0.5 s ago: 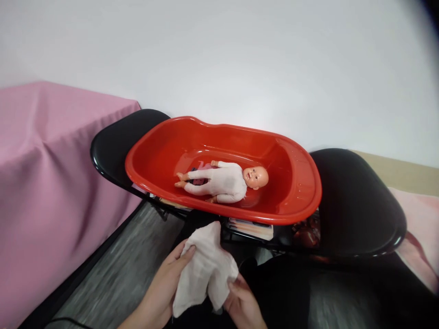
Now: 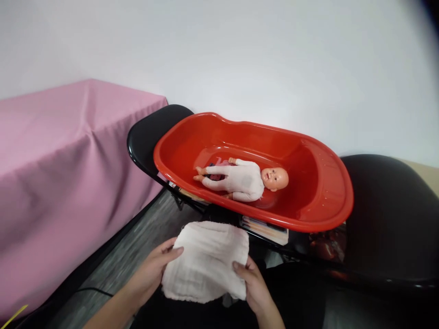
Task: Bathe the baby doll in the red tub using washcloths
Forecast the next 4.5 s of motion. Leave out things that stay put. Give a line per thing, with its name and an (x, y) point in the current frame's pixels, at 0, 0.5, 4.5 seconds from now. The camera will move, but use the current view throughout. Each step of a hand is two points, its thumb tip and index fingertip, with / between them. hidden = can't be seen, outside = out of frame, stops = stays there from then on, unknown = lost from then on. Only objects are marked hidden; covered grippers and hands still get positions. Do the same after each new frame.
white washcloth with yellow animal print: (207, 260) (208, 260) (202, 270)
left hand: (188, 245)/(191, 240) (191, 255)/(196, 252) (169, 256)/(167, 253)
right hand: (234, 262)/(230, 252) (233, 276)/(228, 265) (237, 279)/(234, 265)

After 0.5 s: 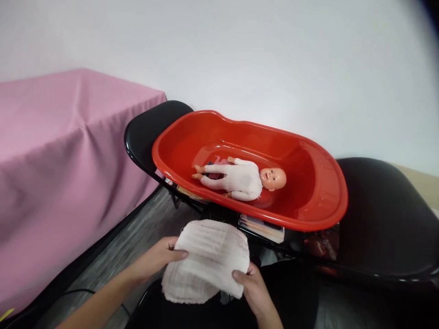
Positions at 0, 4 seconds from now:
white washcloth with yellow animal print: (208, 259) (201, 268)
left hand: (191, 254)/(196, 250) (168, 254)/(165, 251)

